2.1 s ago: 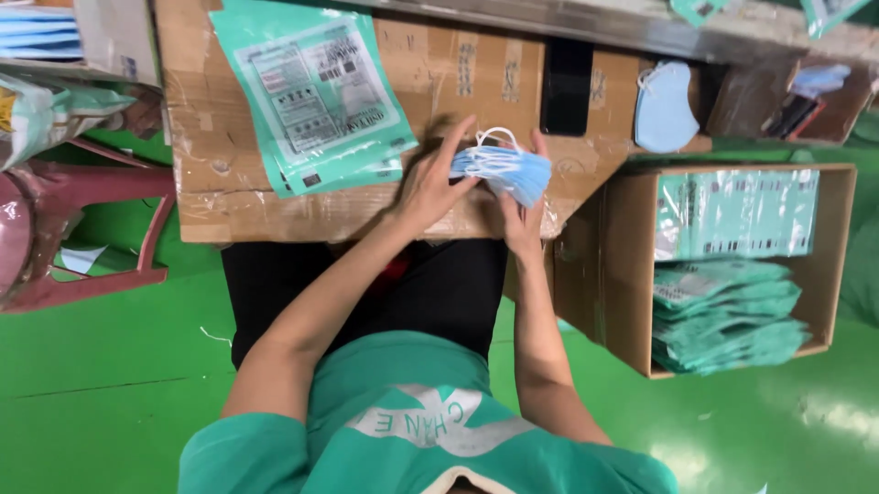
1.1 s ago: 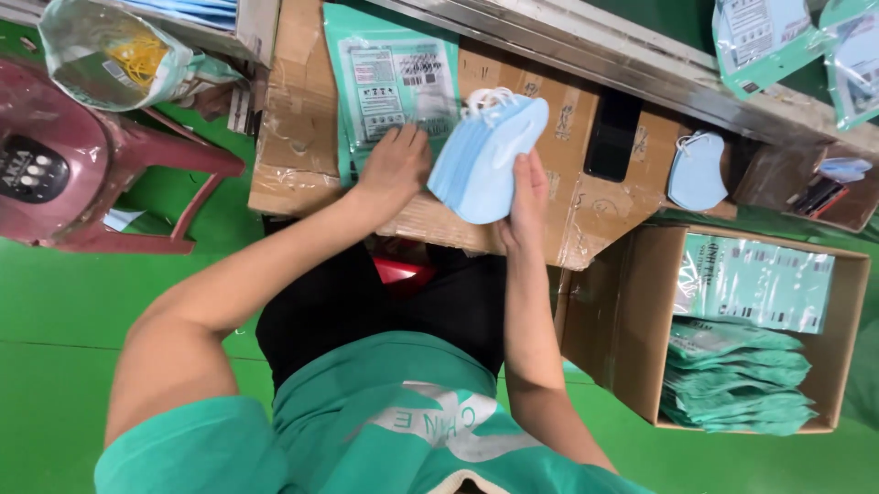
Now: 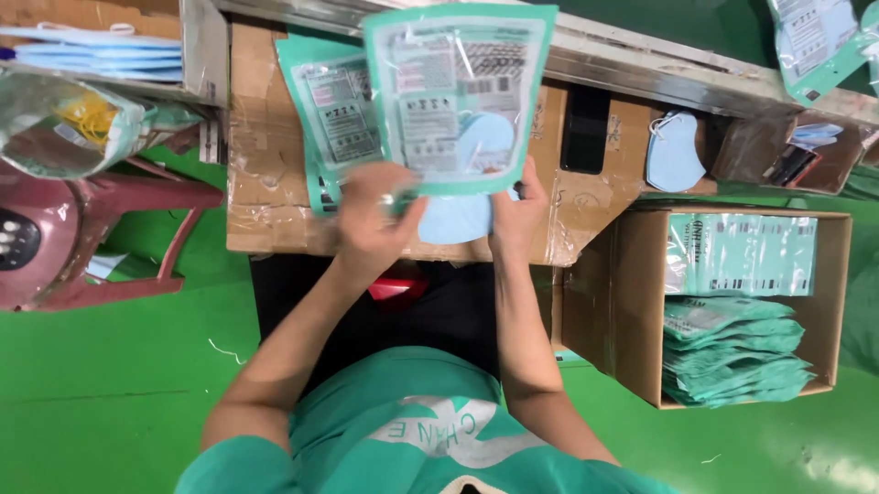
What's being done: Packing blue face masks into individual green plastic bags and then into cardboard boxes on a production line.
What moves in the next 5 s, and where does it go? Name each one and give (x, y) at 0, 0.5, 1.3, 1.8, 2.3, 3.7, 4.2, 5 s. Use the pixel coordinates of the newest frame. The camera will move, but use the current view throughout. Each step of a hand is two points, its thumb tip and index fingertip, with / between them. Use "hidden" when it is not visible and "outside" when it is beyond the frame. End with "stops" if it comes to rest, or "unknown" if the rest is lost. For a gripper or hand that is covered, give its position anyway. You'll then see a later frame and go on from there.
stack of blue face masks: (464, 185) (414, 160) (479, 206) (513, 236) (495, 240) hidden hidden outside
green plastic mask bag: (457, 96) (344, 106) (511, 202) (563, 233) (528, 237) outside outside outside
green plastic mask bag: (334, 117) (334, 117) (334, 117) (334, 117) (334, 117) (334, 117) (385, 102) (365, 99)
pile of green plastic bags: (341, 130) (341, 130) (341, 130) (341, 130) (341, 130) (341, 130) (386, 116) (372, 116)
left hand: (438, 199)/(421, 181) (394, 178)/(378, 162) (489, 214)/(502, 198) (506, 205)/(511, 194) (478, 220)/(480, 213) (362, 199)/(348, 169) (355, 121)/(318, 81) (353, 99)/(313, 33)
right hand: (482, 174)/(490, 159) (446, 202)/(437, 185) (528, 212)/(560, 189) (589, 201)/(590, 204) (536, 216)/(535, 208) (665, 16)/outside (436, 142)/(446, 109) (447, 112)/(453, 90)

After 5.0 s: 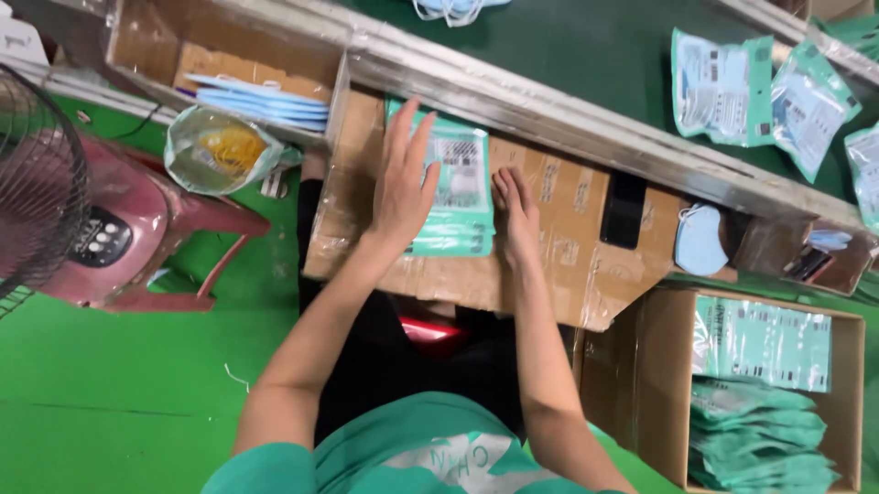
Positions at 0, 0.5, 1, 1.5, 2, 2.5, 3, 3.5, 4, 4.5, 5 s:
stack of blue face masks: (456, 8) outside (644, 240) (613, 260) (608, 251) (506, 236) (479, 227) (493, 239) (525, 227) (555, 200) (746, 249)
green plastic mask bag: (446, 167) (448, 171) (448, 171) (448, 171) (448, 171) (430, 158) (430, 165) (474, 186) (487, 175) (511, 199) (542, 250)
left hand: (432, 165)/(416, 110) outside (544, 275)/(549, 185) (544, 283)/(545, 206) (546, 275)/(555, 220) (423, 224)/(433, 213) (440, 217)/(451, 204) (471, 243)/(478, 230) (482, 238)/(479, 227) (521, 328)/(522, 325) (496, 242)/(505, 229)
right hand: (504, 184)/(509, 165) (538, 200)/(544, 178) (572, 260)/(600, 232) (541, 275)/(601, 236) (583, 266)/(594, 249) (518, 232)/(521, 212) (492, 222)/(492, 210) (491, 233)/(504, 230) (524, 239)/(537, 221) (534, 254)/(532, 242) (576, 262)/(614, 242)

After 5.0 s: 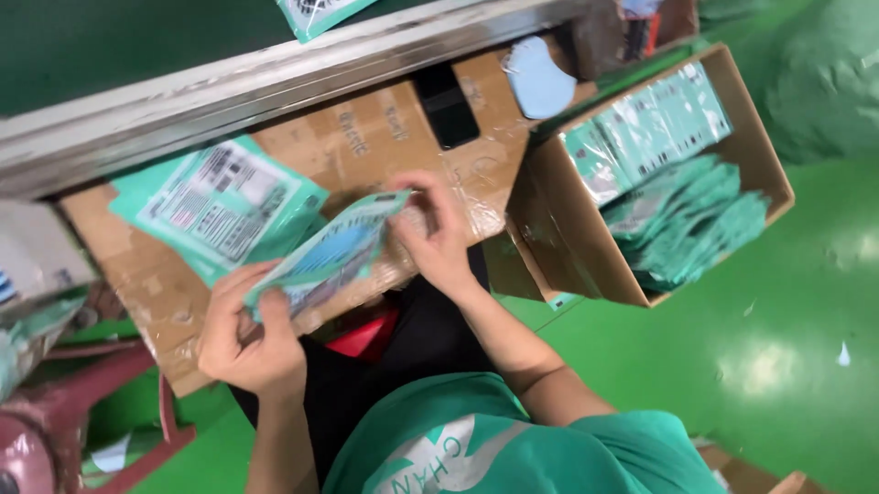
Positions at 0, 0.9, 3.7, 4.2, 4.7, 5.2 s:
stack of blue face masks: (334, 255) (329, 299) (305, 263) (315, 159) (325, 54) outside
green plastic mask bag: (330, 257) (334, 289) (296, 255) (317, 99) outside outside
green plastic mask bag: (224, 203) (224, 203) (224, 203) (224, 203) (195, 203) (234, 187)
pile of green plastic bags: (227, 215) (227, 215) (227, 215) (227, 215) (205, 222) (249, 205)
left hand: (284, 283)/(278, 268) (303, 280)/(300, 275) (213, 300)/(188, 288) (251, 327)/(217, 303) (186, 248)/(116, 234) (230, 230)/(172, 215)
right hand: (396, 219)/(411, 177) (357, 265)/(351, 253) (368, 266)/(359, 247) (285, 35)/(257, 28) (289, 232)/(289, 176) (297, 220)/(303, 162)

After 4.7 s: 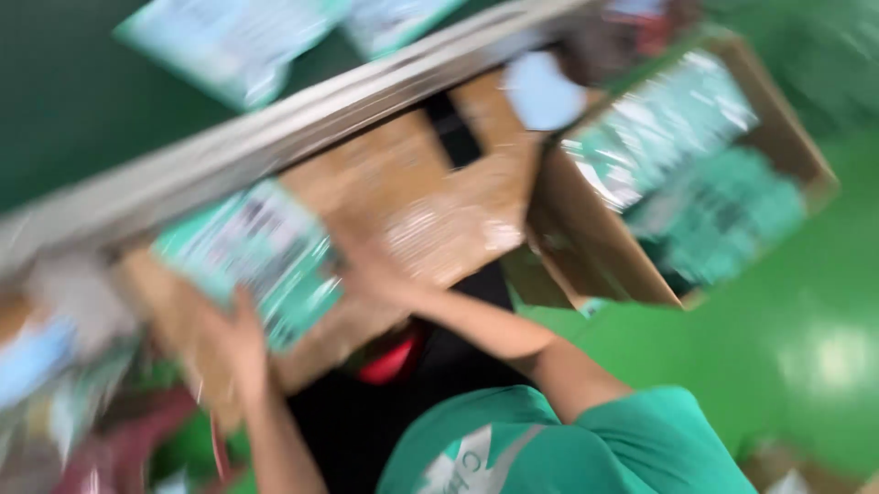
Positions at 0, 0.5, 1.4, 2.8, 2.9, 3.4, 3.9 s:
stack of blue face masks: (353, 108) (356, 17) stops
stack of blue face masks: hidden hidden outside (434, 258) (429, 264) (446, 248) (446, 239)
green plastic mask bag: (250, 247) (287, 229) (270, 282) stops
pile of green plastic bags: (258, 263) (300, 244) (266, 300) stops
left hand: (243, 287)/(187, 279) (279, 269)/(231, 259) (70, 113)/(50, 89) (438, 296)/(384, 248) (435, 298)/(367, 253) (444, 286)/(403, 241) (447, 267)/(413, 232)
right hand: (328, 267)/(326, 217) (335, 255)/(339, 203) (341, 233)/(328, 219) (445, 270)/(441, 207) (440, 268)/(439, 208) (447, 269)/(437, 210) (449, 262)/(444, 215)

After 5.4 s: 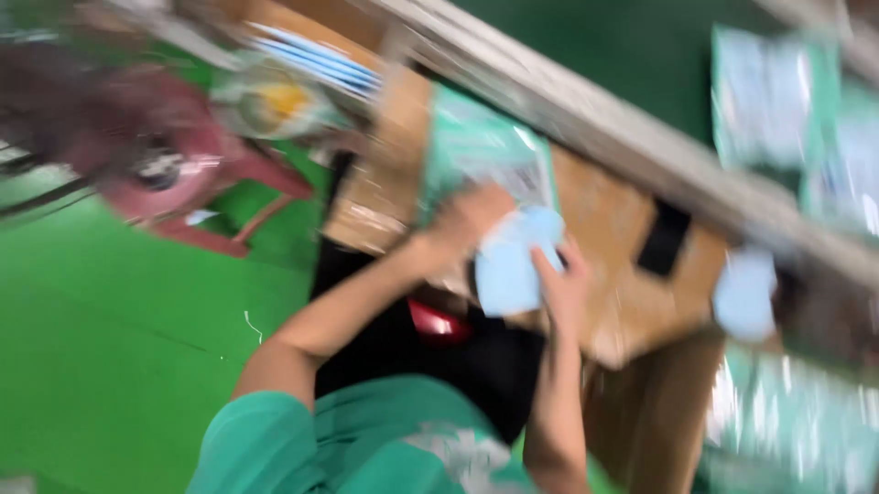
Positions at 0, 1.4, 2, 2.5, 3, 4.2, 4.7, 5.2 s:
stack of blue face masks: (516, 261) (602, 215) (587, 266) (575, 308) (568, 311) (482, 237) (687, 154) (747, 140)
green plastic mask bag: (492, 165) (582, 195) (572, 268) (566, 291) (560, 298) (479, 222) (683, 159) (823, 116)
left hand: (497, 220)/(509, 208) (533, 319)/(553, 306) (571, 272)/(582, 268) (503, 231)/(512, 220) (514, 252)/(517, 249) (461, 211)/(470, 198) (430, 189)/(434, 162) (454, 161)/(435, 119)
right hand: (537, 251)/(545, 248) (597, 270)/(607, 248) (570, 297)/(579, 291) (630, 295)/(629, 290) (596, 287)/(593, 287) (617, 293)/(628, 275) (689, 208)/(686, 195) (517, 214)/(553, 183)

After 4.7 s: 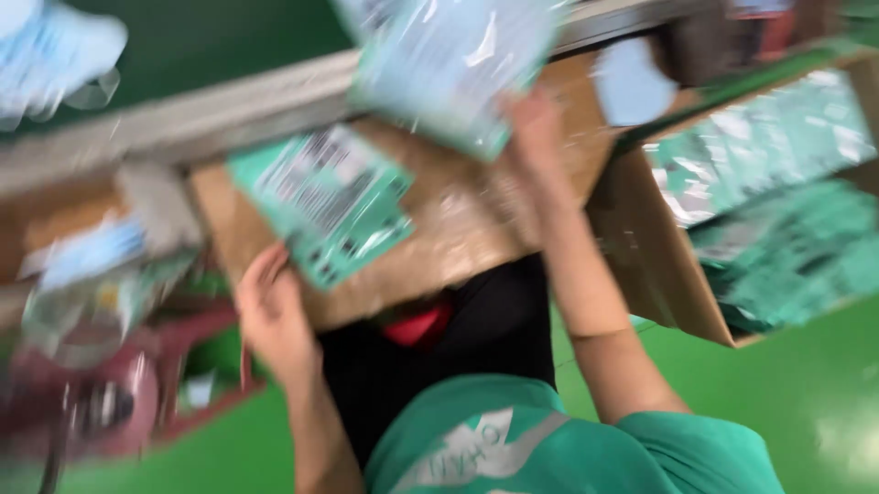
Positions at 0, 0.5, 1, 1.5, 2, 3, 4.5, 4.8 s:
stack of blue face masks: (460, 55) (497, 2) outside stops
green plastic mask bag: (460, 62) outside stops
stack of blue face masks: (55, 55) (55, 55) (55, 55) (102, 14) (134, 0) (322, 129) (522, 195) (526, 189)
pile of green plastic bags: (327, 203) (324, 184) (325, 191) (316, 189) stops
left hand: (287, 274)/(270, 252) (306, 219)/(263, 201) (268, 191)/(209, 157) (151, 15)/outside outside (406, 142)/(404, 122) (476, 218)/(446, 147) (480, 218)/(438, 160)
right hand: (499, 97)/(495, 83) (386, 217)/(394, 165) (410, 171)/(406, 145) (414, 171)/(403, 149) (411, 174)/(398, 155) (446, 166)/(480, 91) (479, 224)/(508, 146) (486, 217)/(545, 134)

